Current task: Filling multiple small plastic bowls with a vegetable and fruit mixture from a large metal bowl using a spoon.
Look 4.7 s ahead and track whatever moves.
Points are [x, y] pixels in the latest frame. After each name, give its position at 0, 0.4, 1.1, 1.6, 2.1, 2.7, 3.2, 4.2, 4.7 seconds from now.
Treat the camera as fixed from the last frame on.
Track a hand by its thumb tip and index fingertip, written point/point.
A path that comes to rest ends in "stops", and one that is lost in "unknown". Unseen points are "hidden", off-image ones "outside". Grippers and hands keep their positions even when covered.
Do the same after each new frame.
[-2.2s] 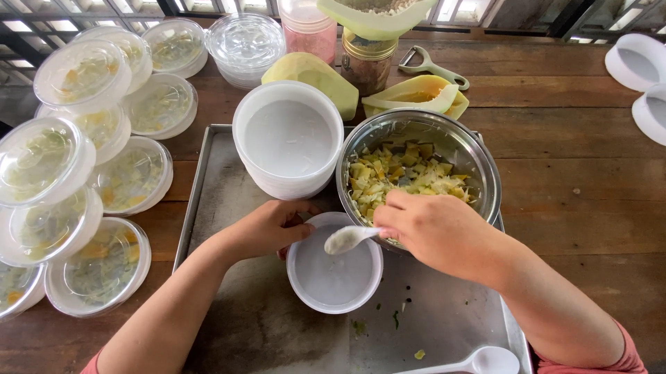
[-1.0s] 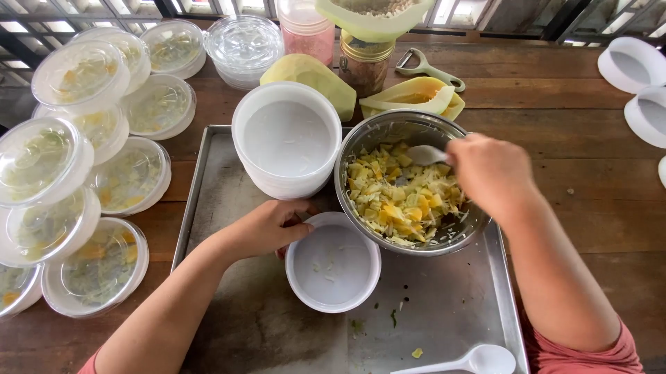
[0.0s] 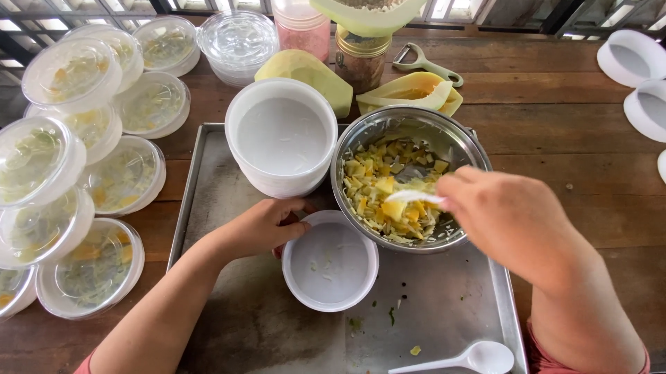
small white plastic spoon: [424, 196] [436, 167] [474, 158] [457, 163] [440, 173] [412, 177] [410, 176] [430, 170] [383, 214]
right hand: [443, 201]/[453, 211] [465, 172]/[459, 177] [490, 159]/[491, 171] [477, 165]/[480, 173] [460, 176]/[460, 178] [428, 183]/[429, 184] [426, 179]/[427, 180] [450, 173]/[444, 175] [404, 225]/[395, 216]

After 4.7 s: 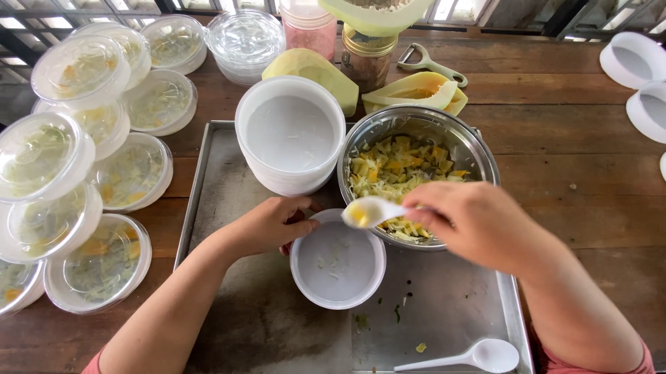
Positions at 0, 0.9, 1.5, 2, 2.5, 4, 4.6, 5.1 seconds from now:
small white plastic spoon: [390, 211] [379, 203] [404, 178] [406, 186] [397, 205] [427, 174] [422, 181] [457, 192]
right hand: [411, 222]/[402, 213] [413, 203]/[406, 204] [440, 180]/[411, 178] [444, 191]/[413, 189] [444, 205]/[407, 210] [466, 180]/[448, 181] [445, 187]/[446, 189] [475, 194]/[479, 206]

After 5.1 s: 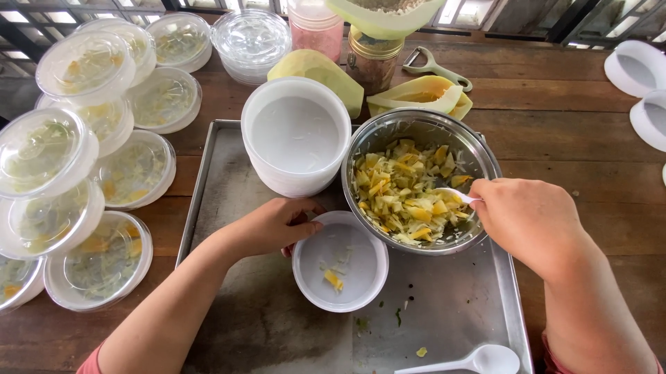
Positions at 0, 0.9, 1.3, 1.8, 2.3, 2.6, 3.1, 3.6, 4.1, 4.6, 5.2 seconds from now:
small white plastic spoon: [461, 196] [452, 179] [447, 183] [461, 172] [476, 159] [460, 170] [374, 230] [373, 225] [420, 165] [388, 195] [409, 213]
right hand: [479, 199]/[484, 211] [471, 182]/[471, 186] [465, 187]/[464, 186] [482, 180]/[478, 175] [494, 168]/[495, 166] [479, 181]/[474, 177] [400, 231]/[402, 229] [404, 225]/[409, 230] [443, 171]/[431, 165] [431, 203]/[402, 197] [448, 212]/[423, 214]

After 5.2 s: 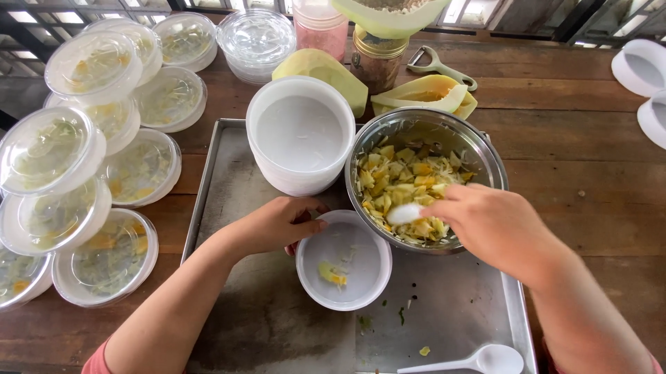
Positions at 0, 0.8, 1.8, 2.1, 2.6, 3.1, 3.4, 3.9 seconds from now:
small white plastic spoon: [412, 212] [415, 201] [431, 195] [449, 165] [418, 157] [415, 154] [438, 122] [401, 136]
right hand: [451, 212]/[426, 214] [458, 211]/[426, 208] [471, 204]/[445, 203] [478, 174]/[459, 165] [435, 160]/[429, 160] [437, 151]/[426, 152] [455, 135]/[444, 127] [427, 148]/[416, 146]

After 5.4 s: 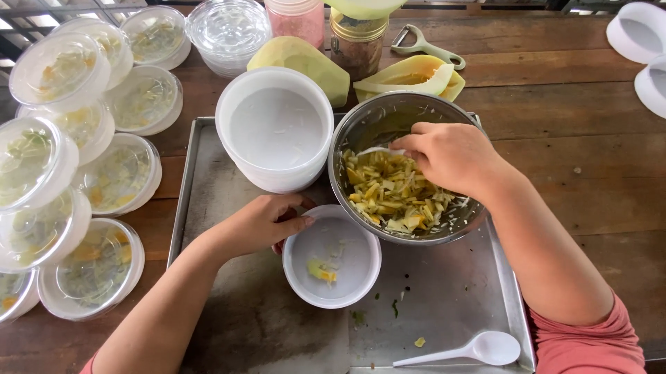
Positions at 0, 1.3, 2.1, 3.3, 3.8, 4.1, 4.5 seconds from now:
small white plastic spoon: [388, 151] [412, 141] [414, 134] [387, 158] [403, 138] [391, 157] [407, 157]
right hand: [406, 151]/[402, 150] [429, 133]/[421, 136] [433, 131]/[417, 131] [402, 154]/[402, 156] [419, 141]/[418, 144] [405, 152]/[404, 154] [427, 158]/[411, 154]

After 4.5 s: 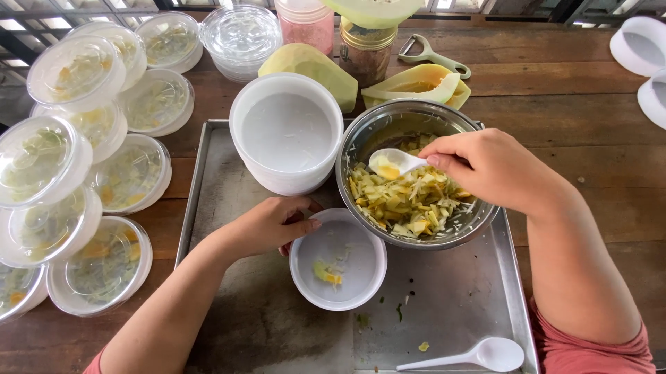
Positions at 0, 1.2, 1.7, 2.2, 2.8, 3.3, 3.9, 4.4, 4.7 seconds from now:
small white plastic spoon: [414, 162] [372, 226] [375, 222] [367, 257] [362, 276] [352, 293] [373, 287] [372, 283] [370, 278]
right hand: [434, 163]/[419, 159] [387, 222]/[397, 220] [395, 217]/[404, 217] [398, 250]/[398, 259] [406, 288]/[373, 275] [363, 315]/[355, 309] [379, 315]/[390, 308] [377, 319]/[393, 309] [377, 323]/[393, 311]

